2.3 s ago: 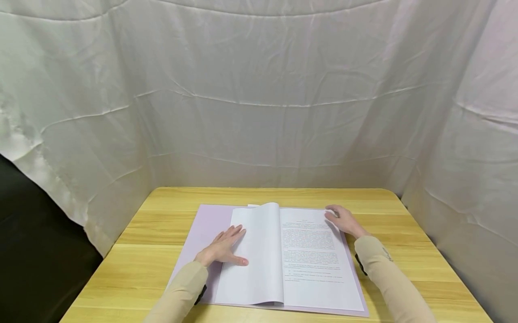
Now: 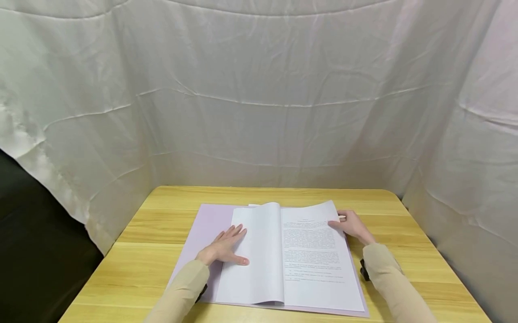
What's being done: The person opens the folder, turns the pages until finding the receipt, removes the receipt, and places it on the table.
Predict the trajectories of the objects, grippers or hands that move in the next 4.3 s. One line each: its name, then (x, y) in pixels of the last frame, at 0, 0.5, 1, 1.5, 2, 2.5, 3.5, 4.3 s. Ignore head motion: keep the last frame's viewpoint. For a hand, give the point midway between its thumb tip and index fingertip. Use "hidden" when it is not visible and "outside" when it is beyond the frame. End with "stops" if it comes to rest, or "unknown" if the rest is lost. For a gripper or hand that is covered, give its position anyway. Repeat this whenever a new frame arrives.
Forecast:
white printed page: (314, 255) (314, 254) (315, 253) (315, 252) (314, 251) (315, 250) (307, 247) (298, 245)
right hand: (331, 220) (332, 224) (330, 227) (329, 230) (328, 232) (328, 227) (324, 223) (309, 223)

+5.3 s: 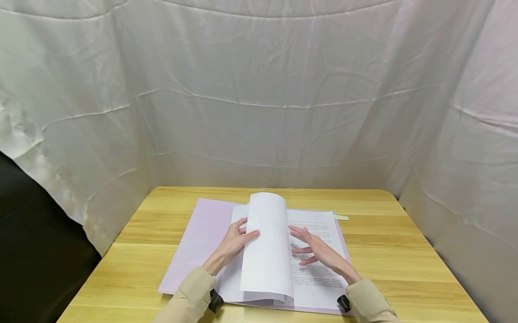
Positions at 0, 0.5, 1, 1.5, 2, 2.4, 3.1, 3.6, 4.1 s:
white printed page: (274, 242) (266, 243) (257, 247) (252, 250) stops
left hand: (259, 225) (252, 228) (239, 231) (235, 234) (235, 236) (235, 236) (239, 237) (244, 239) (248, 245)
right hand: (297, 228) (297, 230) (300, 231) (304, 225) (309, 220) (313, 217) (319, 213) stops

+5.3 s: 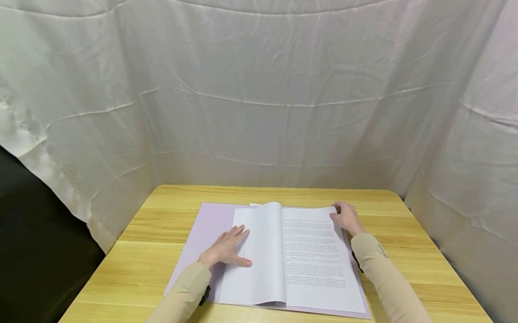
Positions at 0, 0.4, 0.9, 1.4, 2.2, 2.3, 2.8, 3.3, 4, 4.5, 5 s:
white printed page: (316, 256) (316, 256) (316, 255) (316, 254) (315, 253) (316, 253) (316, 252) (315, 251) (313, 248) (306, 246) (298, 245)
right hand: (333, 211) (333, 212) (333, 213) (330, 216) (330, 220) (331, 221) (332, 219) (330, 215) (328, 206) (321, 206) (314, 208)

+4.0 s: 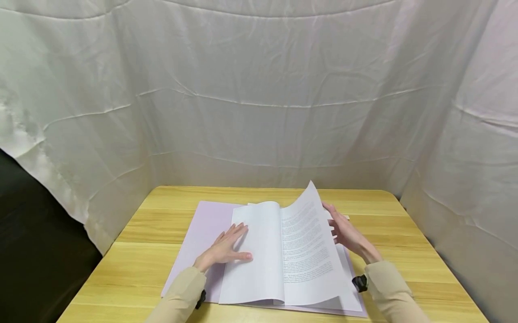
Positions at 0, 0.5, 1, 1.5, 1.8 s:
white printed page: (310, 247) (304, 245) (296, 244) (288, 241) hidden
left hand: (250, 241) (251, 233) (254, 228) (263, 225) unknown
right hand: (325, 205) (318, 206) (311, 207) (306, 209) unknown

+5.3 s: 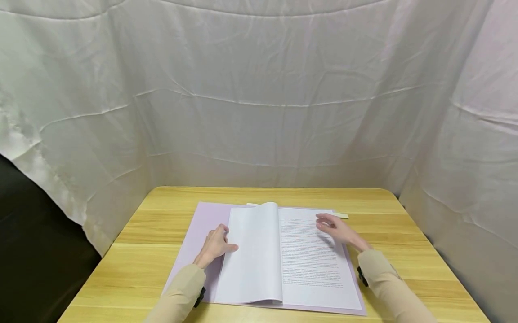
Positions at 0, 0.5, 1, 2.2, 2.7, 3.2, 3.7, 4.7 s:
right hand: (318, 221) (320, 217) (321, 214) (323, 211) (328, 208) (329, 205) (329, 208) (324, 213)

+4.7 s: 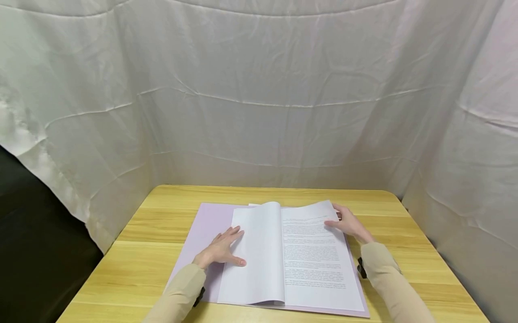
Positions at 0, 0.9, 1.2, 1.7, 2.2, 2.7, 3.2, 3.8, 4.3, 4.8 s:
white printed page: (315, 255) (315, 253) (315, 252) (315, 251) (313, 250) (310, 248) (307, 247) (301, 246) (295, 243) (289, 243)
right hand: (326, 214) (332, 221) (332, 222) (332, 223) (330, 222) (325, 217) (319, 216) (307, 220) (301, 224) (297, 227)

